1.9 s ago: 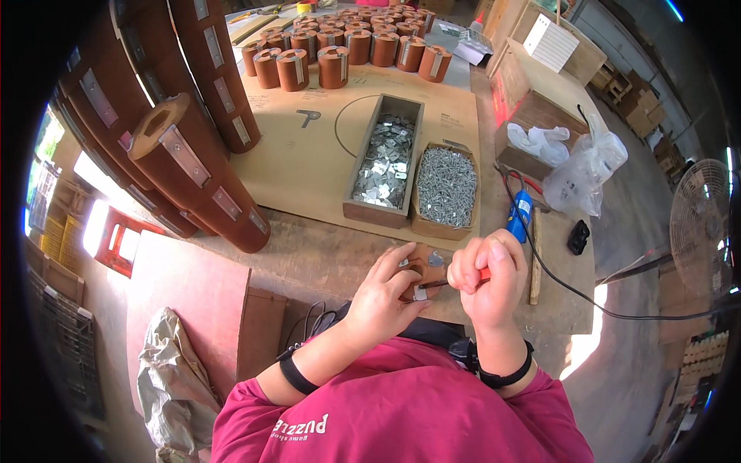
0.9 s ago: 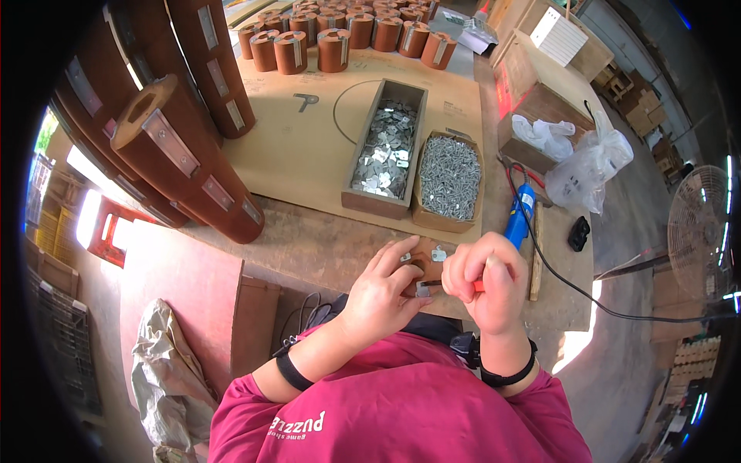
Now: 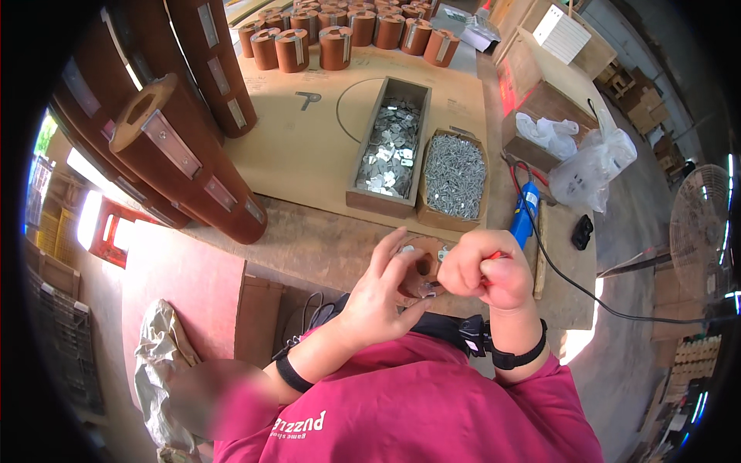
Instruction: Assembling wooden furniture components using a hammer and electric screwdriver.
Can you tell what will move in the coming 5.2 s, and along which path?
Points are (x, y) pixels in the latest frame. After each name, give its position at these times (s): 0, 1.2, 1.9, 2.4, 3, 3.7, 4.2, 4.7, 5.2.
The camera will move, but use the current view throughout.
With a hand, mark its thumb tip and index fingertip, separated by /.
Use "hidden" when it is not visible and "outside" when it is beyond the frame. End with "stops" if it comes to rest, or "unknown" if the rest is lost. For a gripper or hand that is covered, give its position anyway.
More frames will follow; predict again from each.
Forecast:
brown wooden cylinder with metal tabs: (423, 266) (418, 264) (414, 268) (417, 268) (416, 266) (404, 264) (413, 262) (363, 239) (353, 236)
red-handled screwdriver: (484, 262) (487, 227) stops
wooden-handled hammer: (541, 250) (541, 250) (541, 250) (541, 250) (541, 250) (541, 250) (539, 237) (565, 280) (554, 345)
left hand: (426, 309)/(424, 262) (412, 300)/(402, 236) (420, 297)/(394, 234) (420, 302)/(395, 242) (391, 250)/(390, 251) (381, 247)/(380, 231) (393, 302)/(423, 234) (393, 262)/(345, 218) (374, 258)/(329, 214)
right hand: (483, 275)/(480, 287) (485, 241)/(481, 226) (399, 239)/(407, 237) (414, 234)/(412, 234) (429, 239)/(426, 233) (516, 266)/(518, 261) (530, 264)/(541, 256) (553, 303)/(560, 296) (548, 380)/(546, 368)

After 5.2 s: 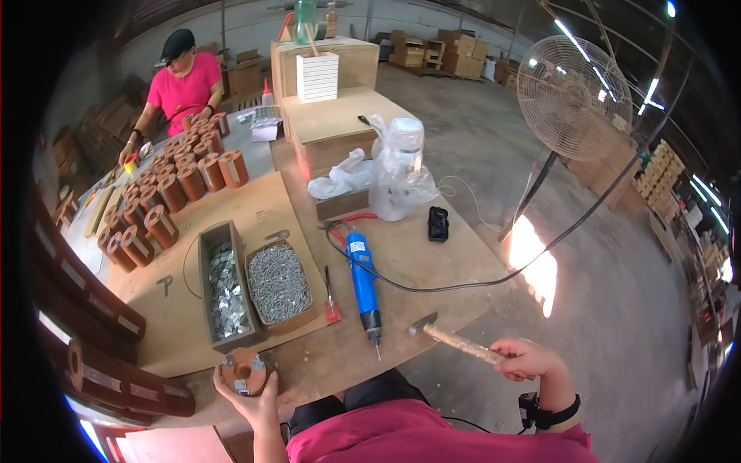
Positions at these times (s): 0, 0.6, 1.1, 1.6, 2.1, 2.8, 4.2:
brown wooden cylinder with metal tabs: (243, 372) (253, 379) (282, 371) (288, 367) (293, 367) stops
wooden-handled hammer: (465, 345) (379, 345) (368, 359) (329, 403) (331, 402) (297, 341) (324, 335)
left hand: (269, 378)/(218, 366) (276, 404)/(235, 361) (305, 384)/(252, 363) (313, 381)/(259, 360) (319, 378)/(263, 364) (321, 385)/(286, 361) (305, 381)/(285, 372)
right hand: (496, 368)/(489, 359) (419, 405)/(421, 370) (392, 387)/(384, 349) (381, 410)/(352, 385) (388, 412)/(355, 388) (294, 340)/(306, 331) (304, 330)/(316, 351)

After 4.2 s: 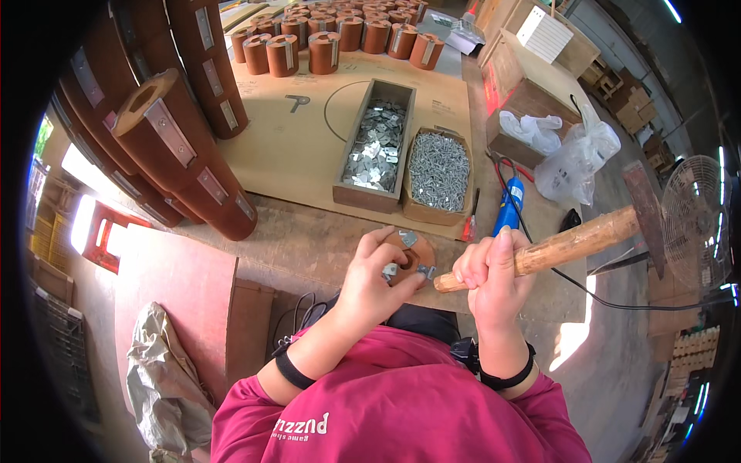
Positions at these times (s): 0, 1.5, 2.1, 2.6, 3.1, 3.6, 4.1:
brown wooden cylinder with metal tabs: (408, 260) (415, 264) (402, 259) (402, 253) (399, 245) stops
red-handled screwdriver: (470, 222) (470, 222) (470, 222) (470, 222) (474, 221) (509, 231) (455, 236)
wooden-handled hammer: (562, 248) (588, 280) (521, 307) (532, 272) (531, 264) stops
left hand: (412, 278)/(399, 258) (429, 284)/(416, 252) (403, 286)/(399, 260) (397, 287)/(404, 260) (392, 283)/(393, 252) stops
right hand: (510, 231)/(495, 257) (535, 257)/(527, 274) (504, 329)/(506, 334) (523, 275)/(531, 272) (463, 247)/(467, 226) (504, 214)/(521, 210) (460, 205)/(465, 218)

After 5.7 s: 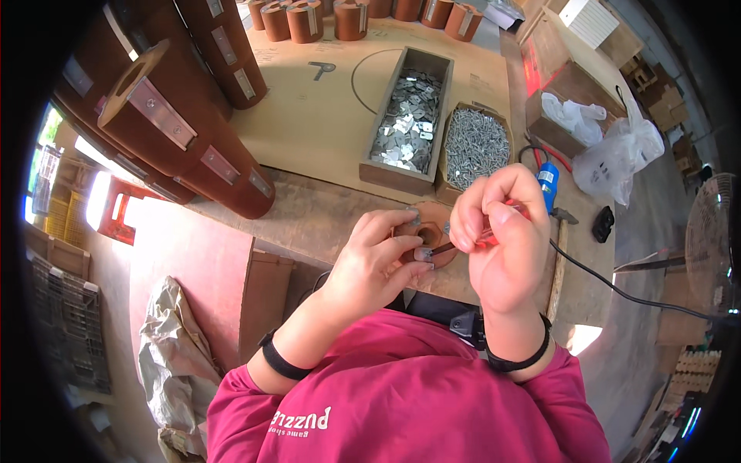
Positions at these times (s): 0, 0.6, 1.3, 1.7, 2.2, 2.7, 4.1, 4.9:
brown wooden cylinder with metal tabs: (425, 234) (431, 234) (426, 234) (424, 233) (422, 234) (427, 232) (424, 249) (434, 261)
red-handled screwdriver: (480, 237) (492, 240) (522, 216) (501, 243) stops
wooden-handled hammer: (559, 260) (559, 260) (559, 260) (559, 260) (555, 261) (561, 349) (575, 223) (592, 233)
left hand: (420, 269)/(421, 240) (414, 245)/(418, 226) (418, 289)/(428, 236) (413, 274)/(421, 233) (437, 267)/(423, 242) (435, 250)/(422, 239) (438, 255)/(414, 220) (447, 261)/(426, 231)
right hand: (494, 200)/(484, 204) (512, 214)/(507, 233) (507, 211)/(516, 208) (529, 252)/(526, 241) (550, 271)/(560, 265) (550, 352)/(556, 349) (489, 220)/(495, 229) (520, 219)/(514, 237)

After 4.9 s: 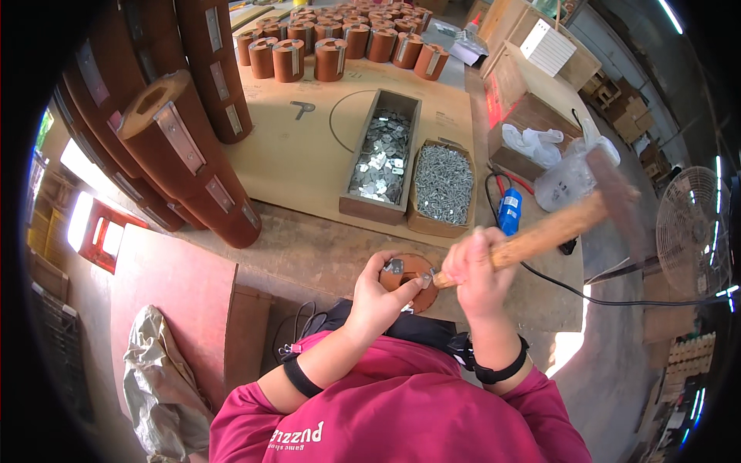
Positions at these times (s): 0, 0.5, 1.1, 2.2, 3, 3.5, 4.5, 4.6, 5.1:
wooden-handled hammer: (541, 235) (539, 235) (536, 233) (599, 263) (550, 233) (554, 246) (560, 219) (526, 205) (557, 230)
left hand: (421, 280)/(400, 256) (420, 280)/(399, 256) (415, 276)/(395, 251) (417, 280)/(396, 258) (415, 279)/(394, 258) (415, 281)/(394, 258) (417, 302)/(410, 252) (422, 303)/(407, 250) (427, 297)/(411, 250)
right hand: (479, 233)/(476, 250) (478, 237)/(478, 252) (473, 234)/(477, 252) (524, 234)/(522, 256) (488, 228)/(489, 246) (499, 232)/(497, 253) (497, 217)/(495, 236) (456, 216)/(460, 235) (459, 215)/(464, 232)

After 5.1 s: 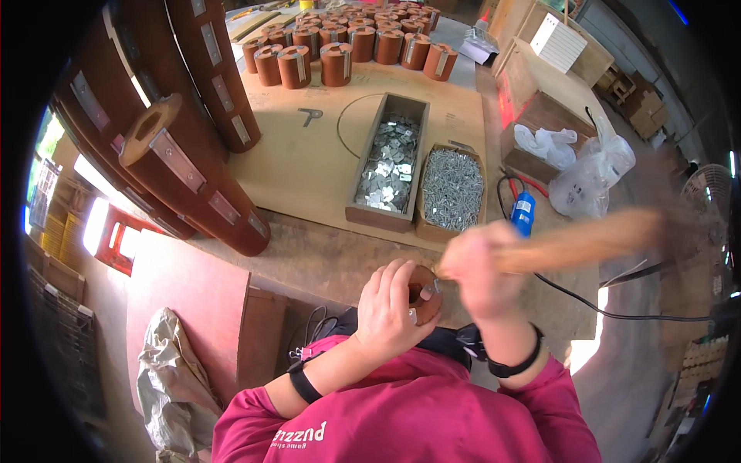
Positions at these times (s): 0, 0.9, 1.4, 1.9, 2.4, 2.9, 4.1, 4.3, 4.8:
brown wooden cylinder with metal tabs: (419, 293) (416, 294) (417, 295) (412, 292) (412, 292) (407, 296) (412, 291) (409, 289) (402, 282)
wooden-handled hammer: (562, 248) (583, 245) (589, 282) (530, 339) (533, 293) (537, 298) stops
left hand: (434, 307)/(415, 261) (431, 309)/(417, 267) (424, 314)/(429, 279) (422, 320)/(415, 283) (422, 328)/(419, 296) (410, 323)/(405, 289) (408, 325)/(410, 298) (401, 322)/(407, 297) (388, 316)/(398, 290)
right hand: (460, 228)/(467, 245) (487, 225)/(491, 246) (536, 293)/(539, 311) (519, 358)/(517, 355) (521, 318)/(531, 306) (423, 294)/(433, 284) (439, 288)/(445, 289) (417, 298)/(434, 298) (441, 284)/(447, 288)

